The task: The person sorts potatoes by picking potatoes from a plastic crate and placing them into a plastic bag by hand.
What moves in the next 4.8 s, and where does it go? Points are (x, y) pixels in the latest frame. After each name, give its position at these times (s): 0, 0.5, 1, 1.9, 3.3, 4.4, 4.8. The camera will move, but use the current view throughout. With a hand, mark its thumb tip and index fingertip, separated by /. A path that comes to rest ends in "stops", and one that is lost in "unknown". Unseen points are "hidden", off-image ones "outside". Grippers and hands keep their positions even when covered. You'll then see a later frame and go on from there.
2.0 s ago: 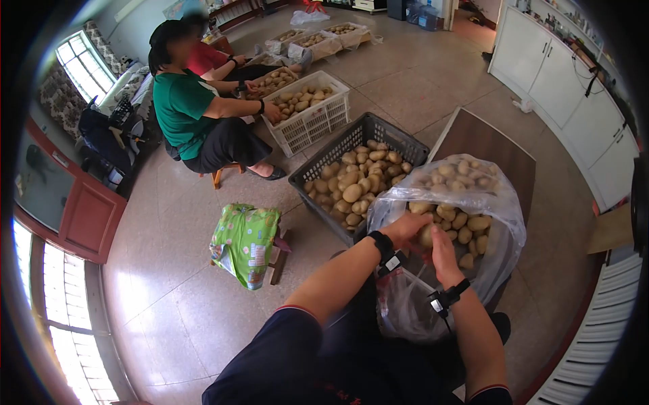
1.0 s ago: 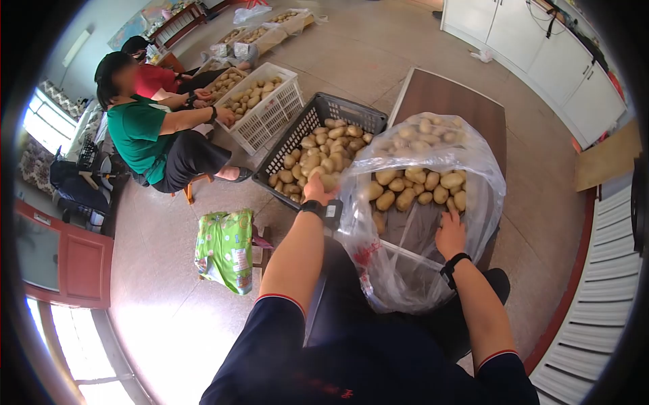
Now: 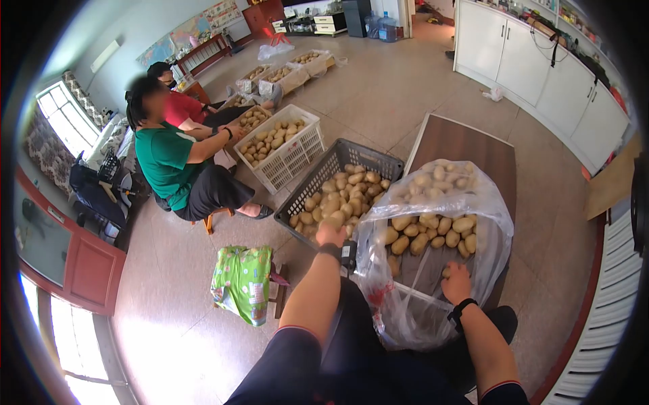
small yellow potato: (447, 271) (437, 264) (418, 242) (372, 223) (345, 223) (343, 219) hidden
oval yellow potato: hidden hidden hidden (468, 238) (460, 252) (433, 269) (447, 263)
left hand: (346, 227)/(330, 223) (354, 210)/(358, 212) (401, 226)/(402, 232) (368, 211)/(372, 216) (339, 217)/(340, 216) (335, 217)/(336, 218) (341, 215)/(340, 217)
right hand: (448, 281)/(451, 265) (433, 262)/(437, 261) (420, 241)/(416, 247) (459, 248)/(470, 236) (462, 256)/(469, 240) (441, 274)/(438, 265) (439, 277)/(436, 268)

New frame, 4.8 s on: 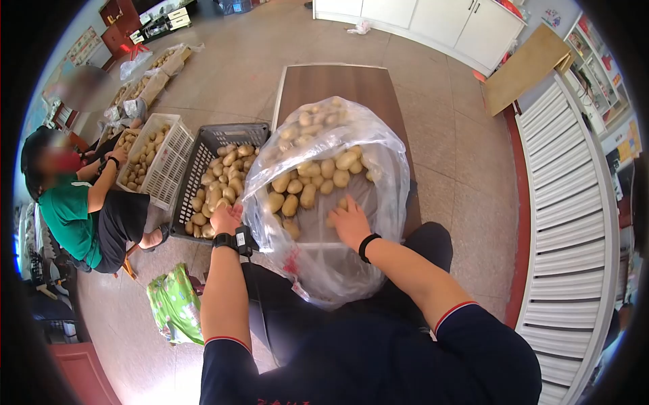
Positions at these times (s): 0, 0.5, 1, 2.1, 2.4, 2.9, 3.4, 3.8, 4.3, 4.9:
oval yellow potato: (343, 205) (326, 213) (291, 205) (236, 200) (217, 208) hidden hidden hidden hidden hidden
oval yellow potato: hidden hidden hidden hidden hidden (341, 211) (339, 215) (309, 205) (276, 211) (220, 208)
left hand: (222, 202)/(223, 204) (232, 196)/(234, 194) (249, 192)/(256, 194) (239, 200)/(235, 195) (234, 201)/(227, 204) (227, 216)/(223, 221) (228, 196)/(230, 196) (263, 195)/(266, 195) (278, 215)/(278, 203) (232, 206)/(225, 203)
right hand: (340, 221)/(334, 213) (328, 221)/(327, 207) (297, 201)/(297, 208) (328, 212)/(325, 197) (341, 219)/(335, 205) (347, 222)/(340, 210) (337, 220)/(341, 205) (309, 208)/(305, 204) (282, 209)/(284, 212) (320, 226)/(321, 226)

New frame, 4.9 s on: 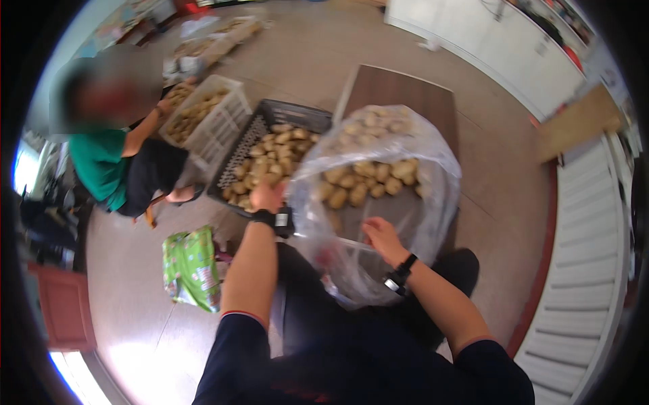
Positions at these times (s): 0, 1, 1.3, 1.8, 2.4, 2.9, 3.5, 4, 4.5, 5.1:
clear plastic bag of potatoes: (373, 190) (371, 191) (370, 191) (373, 192) (381, 196) (378, 203) (374, 204) (378, 203) stops
left hand: (282, 184)/(274, 179) (323, 208)/(313, 216) (326, 227)/(321, 223) (331, 216)/(329, 214) (350, 222)/(348, 220) (349, 225)/(346, 224) (320, 222)/(315, 214) (321, 185)/(321, 183) (311, 186)/(312, 186) (316, 187)/(316, 189)
right hand: (366, 227)/(365, 226) (398, 228)/(393, 232) (385, 226)/(383, 230) (393, 234)/(389, 238) (403, 249)/(401, 254) (411, 255)/(417, 253) (377, 241)/(380, 226) (355, 240)/(351, 233) (335, 236)/(329, 228) (331, 240)/(324, 230)

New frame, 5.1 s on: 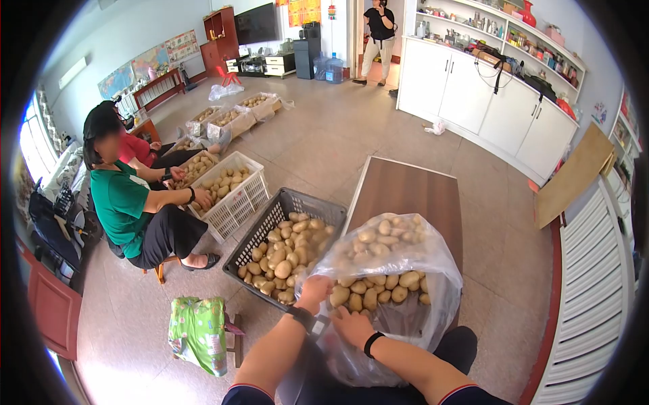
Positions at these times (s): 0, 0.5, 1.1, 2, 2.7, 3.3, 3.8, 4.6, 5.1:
right hand: (341, 326)/(335, 317) (350, 327)/(341, 315) (351, 330)/(340, 318) (350, 329)/(343, 321) (355, 332)/(345, 321) (357, 333)/(348, 323) (361, 334)/(350, 324) stops

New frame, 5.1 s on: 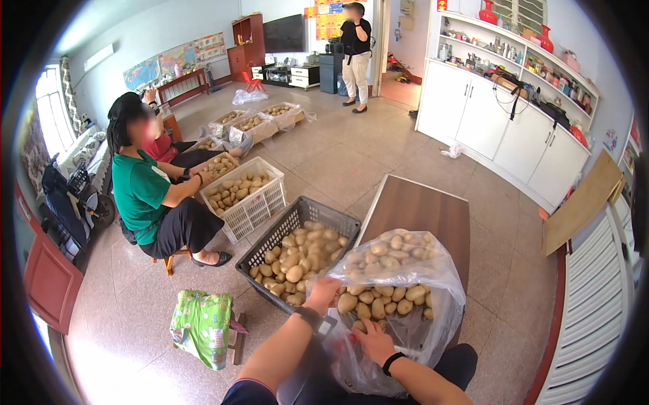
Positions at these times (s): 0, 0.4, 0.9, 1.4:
left hand: (342, 283)/(340, 285) (354, 279)/(353, 281) (348, 283)/(350, 286) (359, 285)/(360, 291)
right hand: (365, 342)/(356, 331) (367, 344)/(363, 329) (370, 338)/(365, 323) (374, 334)/(373, 323)

